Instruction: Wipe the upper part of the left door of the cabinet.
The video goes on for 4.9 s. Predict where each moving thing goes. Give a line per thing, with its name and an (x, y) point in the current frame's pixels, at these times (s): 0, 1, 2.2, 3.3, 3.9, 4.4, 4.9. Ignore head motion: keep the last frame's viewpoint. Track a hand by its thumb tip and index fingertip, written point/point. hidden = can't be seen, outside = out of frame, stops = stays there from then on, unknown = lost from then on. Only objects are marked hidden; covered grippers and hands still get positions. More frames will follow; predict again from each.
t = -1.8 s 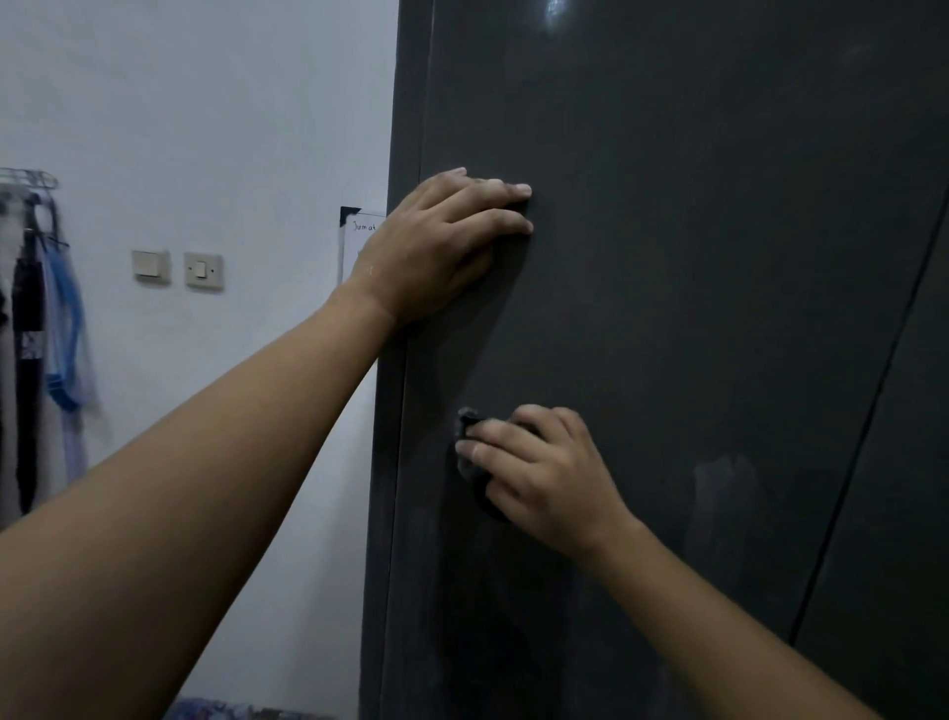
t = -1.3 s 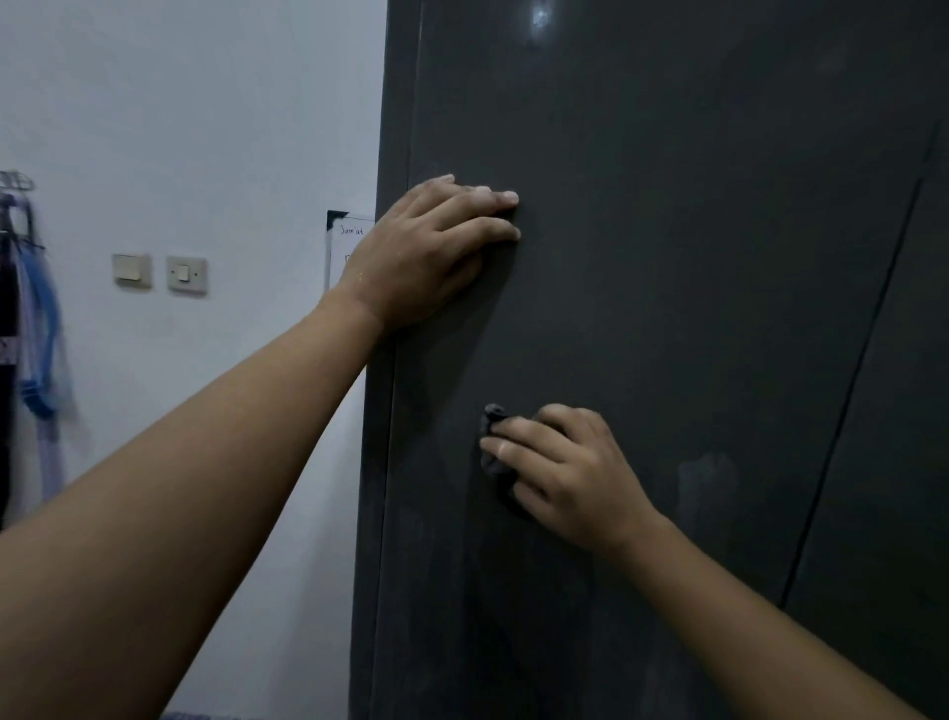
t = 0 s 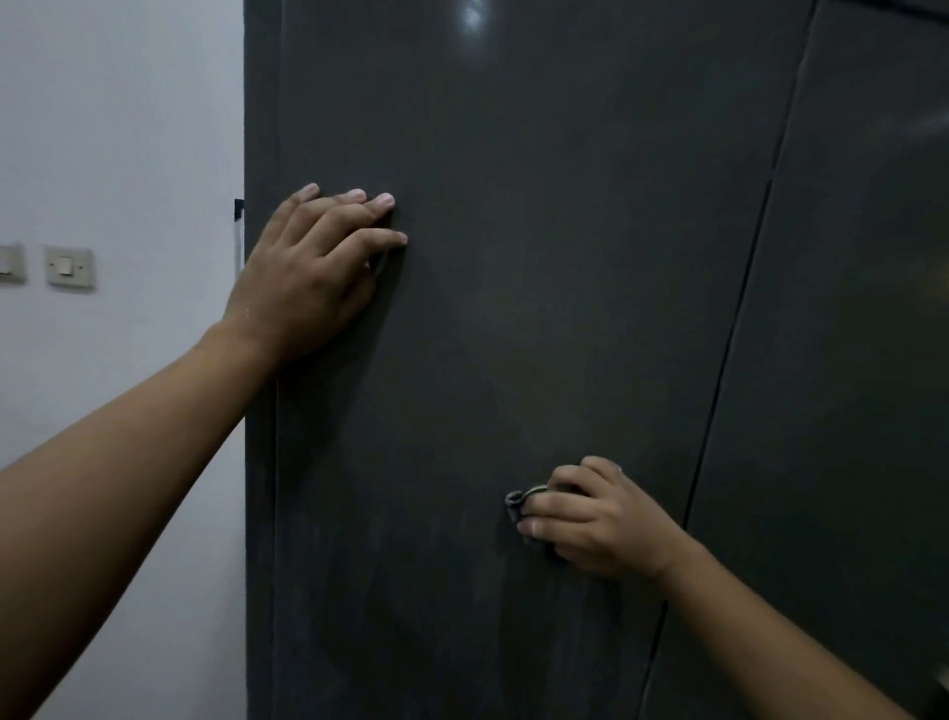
dark grey cleaning cloth: (534, 512) (342, 541) (315, 522) (348, 536) (479, 473) (549, 558) (601, 546)
left hand: (371, 257)/(386, 226) (358, 296)/(379, 269) (357, 293)/(378, 271) (357, 293)/(378, 273) (359, 307)/(377, 279) (441, 395)/(466, 378) (500, 416)/(512, 391)
right hand: (541, 516)/(523, 516) (337, 584)/(304, 565) (330, 556)/(298, 522) (361, 558)/(330, 530) (496, 479)/(471, 445) (548, 566)/(524, 552) (603, 550)/(583, 536)

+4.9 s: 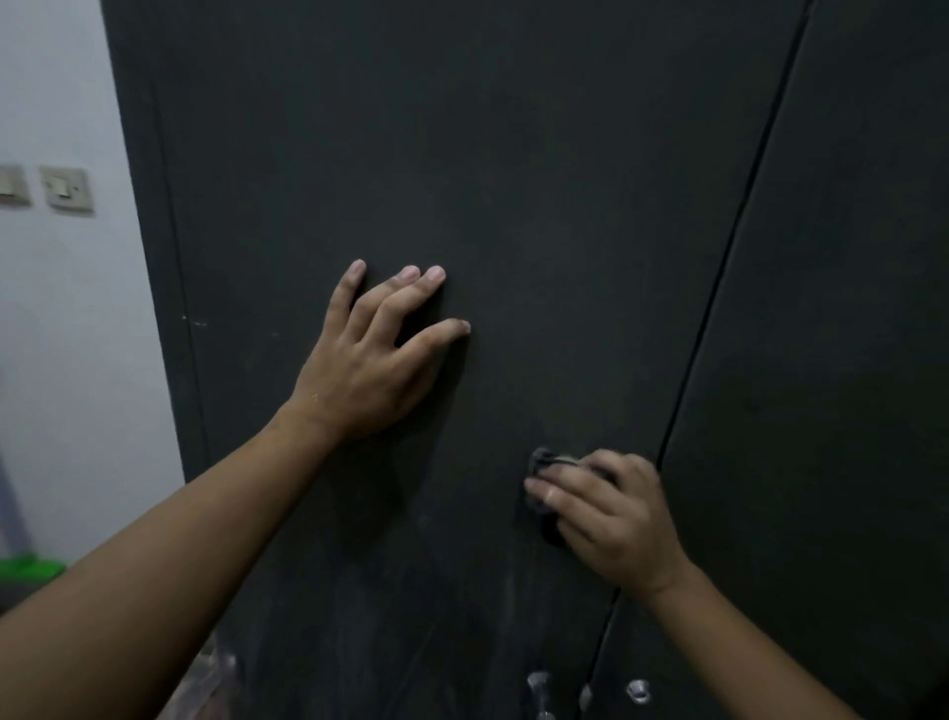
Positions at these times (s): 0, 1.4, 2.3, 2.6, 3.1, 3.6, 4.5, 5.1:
dark grey cleaning cloth: (555, 484) (447, 517) (377, 522) (309, 561) (272, 592) (252, 610) (357, 562) (458, 559)
left hand: (437, 336)/(452, 308) (426, 339)/(452, 307) (330, 381)/(360, 350) (304, 390)/(332, 359) (305, 394)/(330, 363) (302, 394)/(328, 364) (299, 400)/(326, 369) (298, 403)/(322, 369)
right hand: (559, 489)/(535, 472) (445, 547)/(417, 520) (370, 552)/(349, 536) (307, 616)/(271, 588) (271, 631)/(222, 605) (262, 675)/(217, 623) (358, 573)/(341, 541) (459, 573)/(428, 552)

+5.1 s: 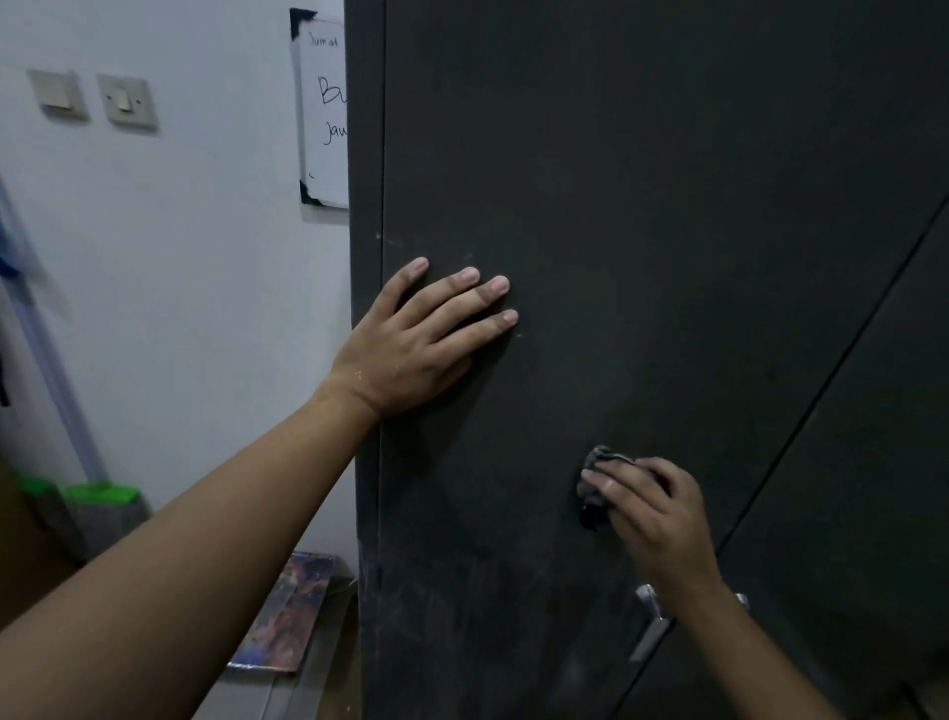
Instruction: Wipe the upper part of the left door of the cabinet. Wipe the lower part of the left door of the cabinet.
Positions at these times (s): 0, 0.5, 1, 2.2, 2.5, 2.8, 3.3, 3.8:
dark grey cleaning cloth: (603, 484) (677, 445) (563, 317) (403, 102) outside outside outside outside
left hand: (472, 330)/(505, 296) (473, 333)/(505, 298) (464, 335)/(482, 297) (414, 60)/(370, 24) outside outside outside outside
right hand: (603, 497)/(575, 478) (704, 452)/(681, 420) (578, 320)/(558, 281) (650, 104)/(619, 29) (643, 109)/(627, 3) stops

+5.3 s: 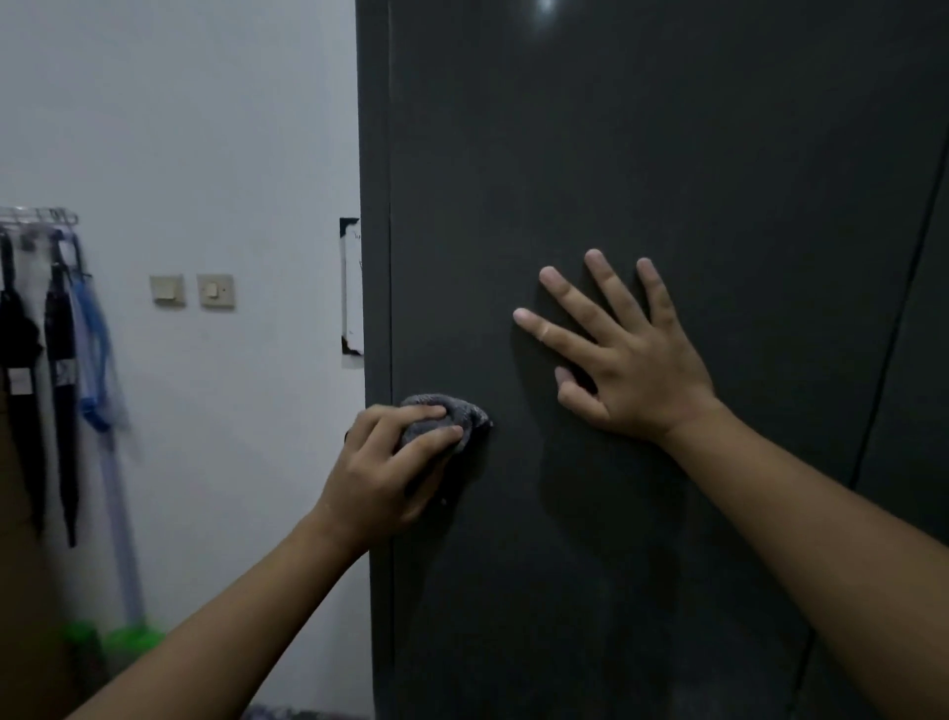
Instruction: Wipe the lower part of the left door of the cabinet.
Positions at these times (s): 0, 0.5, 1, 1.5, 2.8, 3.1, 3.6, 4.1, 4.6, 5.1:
dark grey cleaning cloth: (445, 429) (468, 503) (510, 453) (639, 562) (748, 669) (695, 573) (734, 662) (629, 614) (546, 645) (515, 596)
left hand: (446, 455)/(451, 421) (469, 523)/(478, 494) (514, 465)/(514, 420) (651, 592)/(669, 569) (753, 698)/(783, 684) (693, 586)/(711, 558) (740, 681)/(766, 667) (635, 632)/(650, 607) (553, 678)/(560, 639) (505, 589)/(492, 561)
right hand: (561, 360)/(532, 296) (558, 365)/(528, 304) (559, 367)/(530, 306) (659, 411)/(611, 377) (791, 434)/(750, 392) (787, 455)/(754, 401) (779, 467)/(751, 412) (769, 487)/(732, 440) (682, 573)/(639, 529) (671, 574)/(631, 527)

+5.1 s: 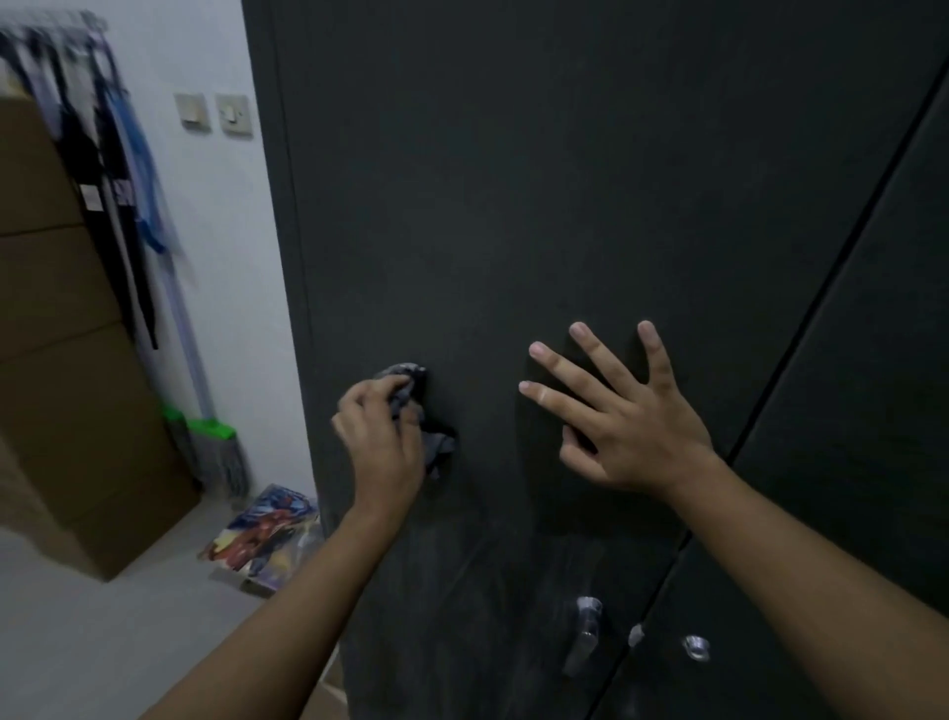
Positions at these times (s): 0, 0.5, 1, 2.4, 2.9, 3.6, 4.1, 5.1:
dark grey cleaning cloth: (415, 413) (423, 266) (325, 428) (323, 500) (328, 554) (341, 558) (368, 565) (558, 527)
left hand: (405, 404)/(401, 380) (418, 265)/(424, 234) (318, 419)/(310, 398) (310, 446)/(318, 412) (314, 474)/(323, 443) (321, 497)/(333, 467) (328, 514)/(333, 480) (461, 514)/(442, 447)
right hand: (565, 418)/(533, 368) (550, 383)/(522, 319) (432, 391)/(408, 343) (343, 539)/(316, 507) (346, 587)/(324, 555) (361, 584)/(333, 560) (386, 573)/(370, 553) (578, 554)/(561, 513)

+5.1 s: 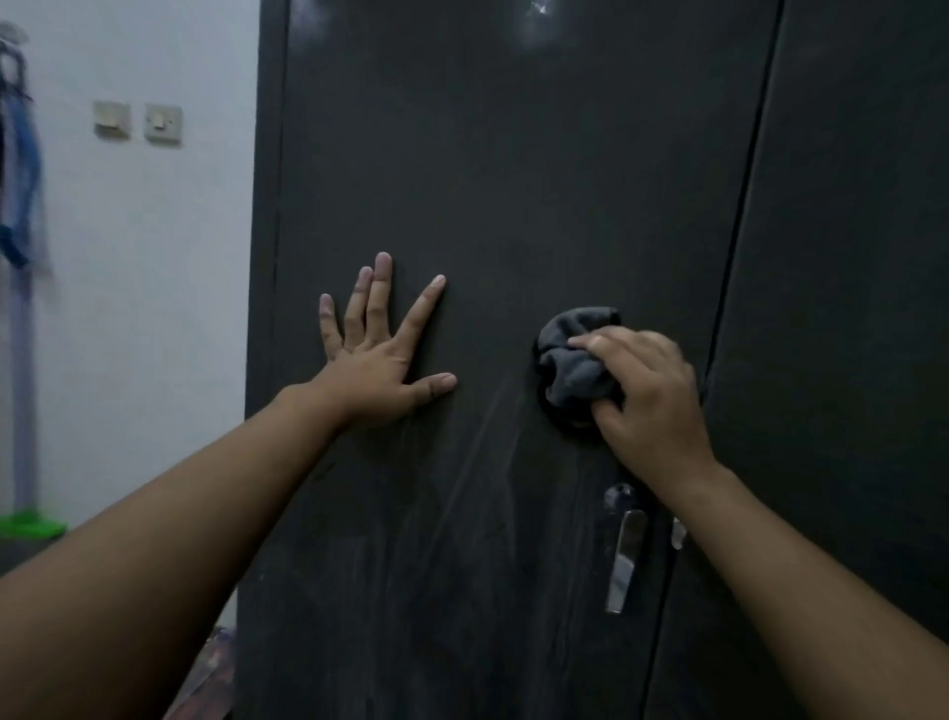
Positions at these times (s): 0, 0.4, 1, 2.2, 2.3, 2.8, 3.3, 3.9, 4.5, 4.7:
dark grey cleaning cloth: (578, 364) (621, 398) (668, 371) (604, 196) (579, 240) (590, 328) (576, 164) (522, 371) (427, 455) (423, 481)
left hand: (458, 380)/(437, 275) (459, 377)/(441, 278) (459, 372)/(443, 280) (461, 367)/(443, 278) (461, 367)/(443, 276) (456, 367)/(439, 276) (454, 370)/(436, 278) (434, 385)/(426, 277) (388, 401)/(424, 276) (375, 398)/(426, 276)
right hand: (605, 391)/(580, 342) (656, 411)/(627, 369) (700, 403)/(683, 341) (627, 210)/(617, 121) (615, 254)/(570, 186) (599, 349)/(585, 309) (575, 174)/(576, 126) (536, 374)/(515, 355) (438, 461)/(413, 444) (441, 479)/(409, 468)

